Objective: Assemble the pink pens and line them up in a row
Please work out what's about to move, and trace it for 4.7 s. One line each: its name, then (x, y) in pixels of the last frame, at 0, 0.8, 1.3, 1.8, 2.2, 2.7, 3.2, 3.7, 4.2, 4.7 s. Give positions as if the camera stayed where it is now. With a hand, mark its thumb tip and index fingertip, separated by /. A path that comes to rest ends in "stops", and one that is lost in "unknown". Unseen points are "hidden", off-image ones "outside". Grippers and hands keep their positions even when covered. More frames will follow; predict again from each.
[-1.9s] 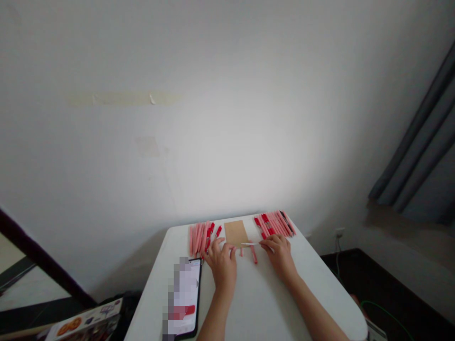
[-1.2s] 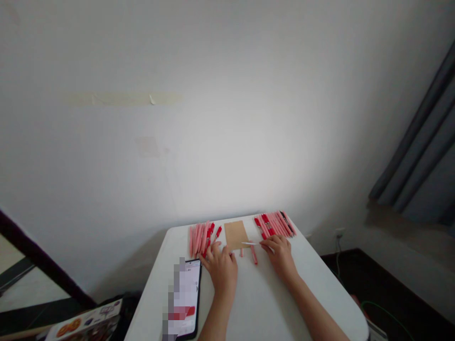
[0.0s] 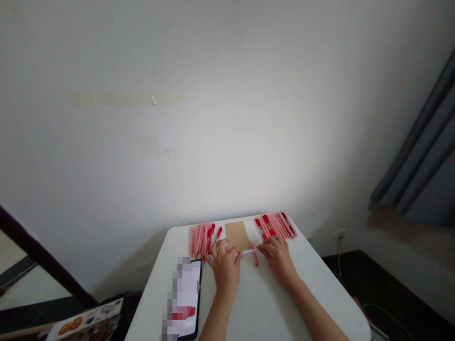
white pen refill: (248, 251) (236, 248) stops
left hand: (239, 255)/(241, 253) (231, 259)/(231, 253) (233, 263)/(233, 260) (235, 263)/(230, 251) (233, 271)/(228, 255) (233, 271)/(227, 257) (233, 270)/(226, 258) (234, 270)/(227, 255) (238, 263)/(235, 251) (240, 254)/(240, 252)
right hand: (260, 249)/(257, 248) (264, 246)/(259, 240) (264, 246)/(259, 241) (265, 245)/(260, 241) (265, 254)/(257, 246) (265, 256)/(257, 246) (249, 259)/(243, 252) (249, 258)/(243, 253) (253, 250)/(248, 243) (257, 247)/(253, 248)

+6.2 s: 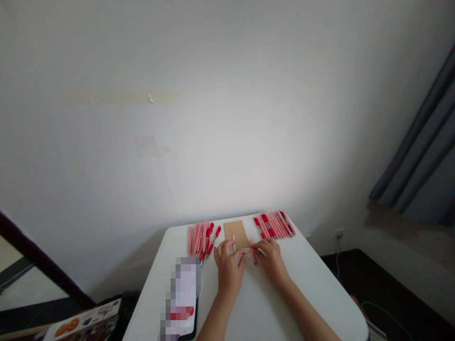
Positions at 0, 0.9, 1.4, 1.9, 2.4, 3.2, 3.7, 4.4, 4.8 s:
pink pen barrel: (255, 258) (255, 258) (255, 258) (255, 258) (254, 258) (257, 245) (256, 244) (252, 247) (250, 247)
right hand: (254, 250)/(250, 248) (253, 252)/(250, 251) (254, 251)/(249, 251) (253, 249)/(250, 248) (258, 251)/(248, 249) (261, 244)/(256, 241) (259, 244)/(256, 241) (257, 247)/(252, 243) (257, 247)/(250, 242)

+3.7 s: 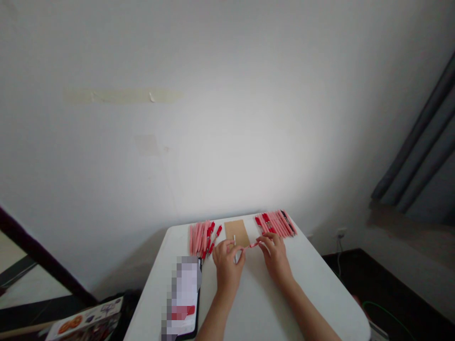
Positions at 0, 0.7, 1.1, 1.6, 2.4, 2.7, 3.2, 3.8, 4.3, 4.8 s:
white pen refill: (235, 241) (235, 241) (235, 241) (235, 241) (235, 241) (235, 241) (235, 241) (236, 245) (238, 246) (241, 251)
left hand: (242, 251)/(243, 249) (243, 251)/(244, 249) (243, 250)/(243, 249) (243, 251)/(241, 249) (241, 250)/(240, 249) (240, 250)/(239, 248) (236, 252)/(236, 249) (235, 254)/(234, 253) (233, 252)/(234, 252) (239, 251)/(239, 251)

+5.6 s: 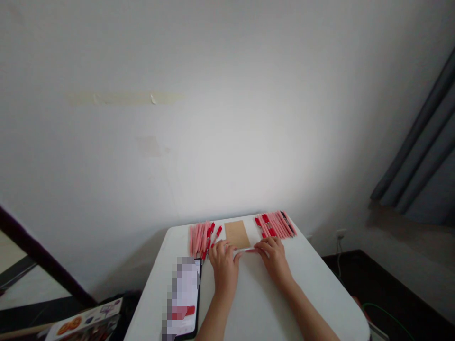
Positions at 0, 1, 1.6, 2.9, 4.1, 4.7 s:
left hand: (238, 252)/(237, 249) (231, 252)/(232, 250) (232, 250)/(234, 250) (236, 251)/(238, 251) (227, 249)/(228, 247) (230, 248)/(228, 249)

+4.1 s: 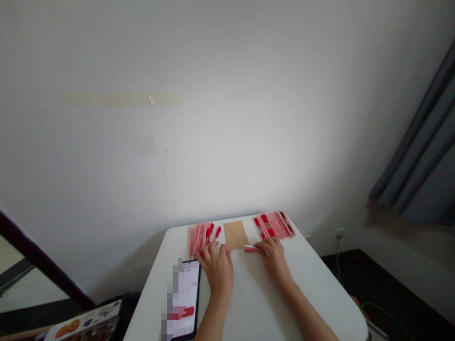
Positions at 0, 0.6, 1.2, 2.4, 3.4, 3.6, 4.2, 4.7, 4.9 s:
pink pen grip section: (228, 249) (229, 247) (236, 249) (239, 252) stops
left hand: (226, 250)/(226, 248) (229, 248)/(227, 250) (233, 249)/(232, 248) (234, 252)/(236, 252) (240, 253)/(242, 253) stops
right hand: (257, 247)/(253, 246) (257, 247)/(253, 246) (257, 247)/(253, 246) (256, 250)/(250, 248) (250, 255)/(245, 248) (250, 255)/(245, 248) (256, 248)/(252, 243) stops

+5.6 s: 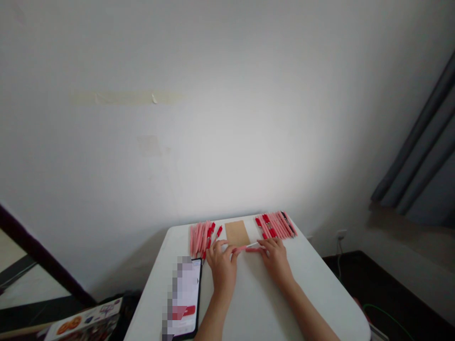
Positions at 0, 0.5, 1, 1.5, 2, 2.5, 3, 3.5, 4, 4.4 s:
white pen refill: (249, 246) (248, 244) (246, 243) (242, 240) (245, 241) (247, 246) hidden hidden hidden hidden
pink pen barrel: (253, 250) (253, 249) (257, 245) (263, 240) (260, 241) (257, 245) (253, 247) stops

